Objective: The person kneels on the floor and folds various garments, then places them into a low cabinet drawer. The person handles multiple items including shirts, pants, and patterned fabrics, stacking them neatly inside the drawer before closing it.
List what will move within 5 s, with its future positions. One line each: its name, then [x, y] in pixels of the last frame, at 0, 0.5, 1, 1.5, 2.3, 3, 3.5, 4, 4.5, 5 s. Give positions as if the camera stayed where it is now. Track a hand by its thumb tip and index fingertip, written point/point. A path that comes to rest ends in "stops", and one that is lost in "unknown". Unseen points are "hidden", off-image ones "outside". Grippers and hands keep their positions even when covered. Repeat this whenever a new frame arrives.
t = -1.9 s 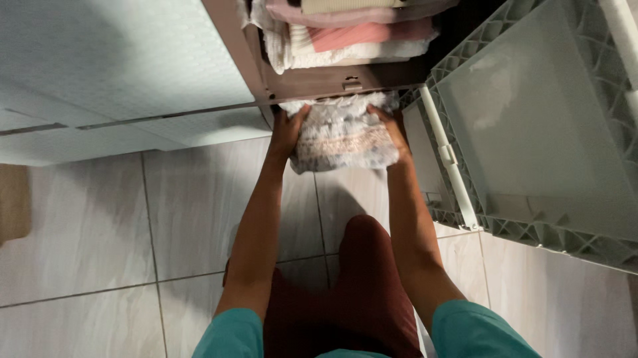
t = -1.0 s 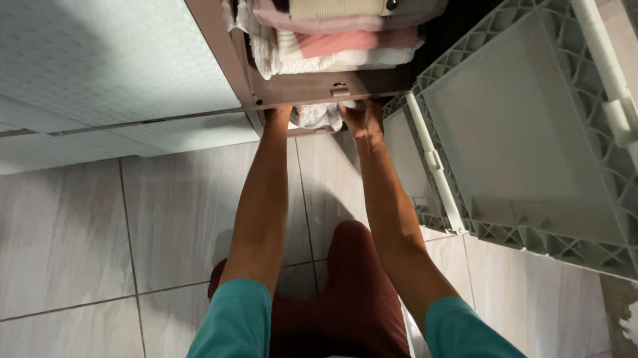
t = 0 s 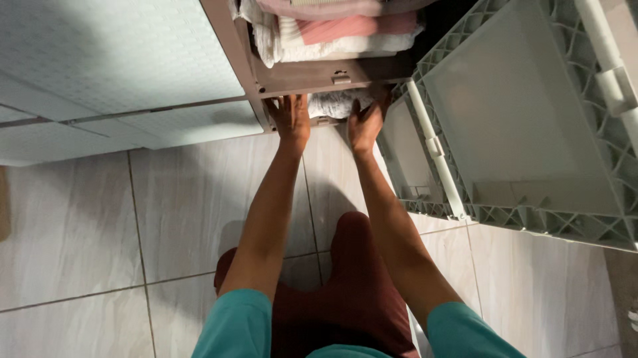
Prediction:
folded floral patterned cloth: [334, 104] [330, 112] [323, 102] [319, 110] [317, 123] [314, 184] [314, 184] [314, 184] [314, 184] hidden
pale plastic cabinet door: [414, 154] [414, 154] [414, 154] [414, 154] [414, 154] [414, 154] [407, 175] [363, 174] [310, 145] [302, 135]
left hand: [300, 97]/[297, 82] [316, 101]/[303, 86] [296, 112]/[310, 86] [300, 115]/[308, 92] [294, 145]/[310, 121] [321, 209]/[319, 185] [330, 229]/[329, 205] [320, 242]/[322, 213] [255, 180]/[247, 168] [226, 142]/[221, 134]
right hand: [356, 101]/[372, 93] [344, 117]/[350, 99] [341, 91]/[352, 77] [332, 94]/[339, 80] [332, 134]/[344, 106] [418, 245]/[413, 238] [412, 244]/[431, 232] [330, 242]/[357, 221] [277, 193]/[294, 177] [260, 163]/[260, 161]

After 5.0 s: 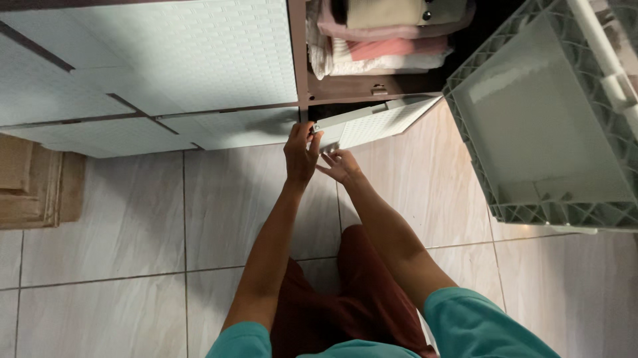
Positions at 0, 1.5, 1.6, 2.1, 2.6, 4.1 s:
pale plastic cabinet door: [374, 124] [373, 138] [372, 139] [376, 125] [379, 115] [405, 112]
pale plastic cabinet door: [538, 124] [538, 124] [538, 124] [538, 124] [538, 124] [595, 103]
left hand: [320, 132]/[314, 125] [313, 132]/[314, 128] [309, 134]/[309, 132] [312, 122]/[311, 111] [312, 116]/[310, 109] [396, 111]/[386, 113]
right hand: [332, 153]/[330, 151] [335, 140]/[337, 140] [330, 139]/[329, 138] [320, 123]/[323, 129] [318, 116]/[322, 120] outside

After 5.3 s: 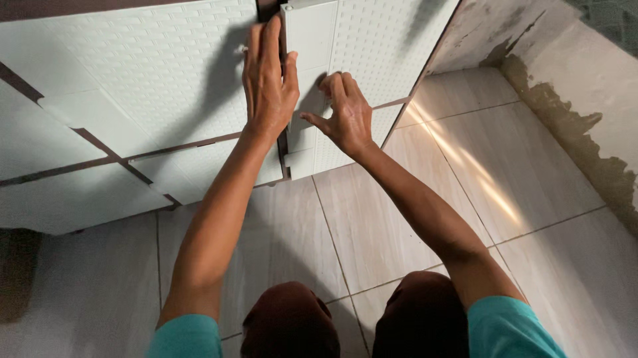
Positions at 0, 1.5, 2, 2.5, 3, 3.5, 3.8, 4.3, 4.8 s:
pale plastic cabinet door: [364, 60] [94, 105] stops
pale plastic cabinet door: [613, 20] [613, 20] outside outside hidden outside outside outside outside
left hand: [291, 55]/[278, 15] [363, 112]/[361, 84] [344, 145]/[352, 138] [376, 303]/[348, 208] outside/[97, 229] outside/[42, 150] [49, 150]/[70, 141] [26, 115]/[59, 142] [137, 140]/[162, 135]
right hand: [305, 116]/[327, 92] [396, 102]/[389, 93] [495, 126]/[479, 118] outside/[607, 159] [280, 163]/[280, 185] [143, 111]/[168, 160] [117, 98]/[163, 153] [69, 96]/[124, 148] outside

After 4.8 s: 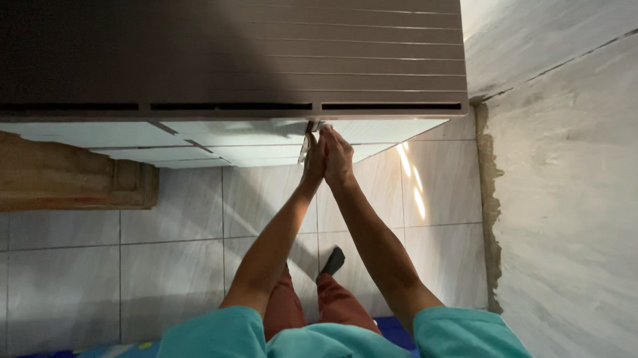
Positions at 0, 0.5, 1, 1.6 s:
pale plastic cabinet door: [377, 131] [364, 135] stops
left hand: [322, 139]/[320, 132] [304, 144]/[298, 133] [278, 146]/[287, 133] [280, 138]/[288, 125]
right hand: [331, 130]/[321, 131] [346, 132]/[332, 133] [374, 165]/[352, 118] [364, 129]/[348, 125]

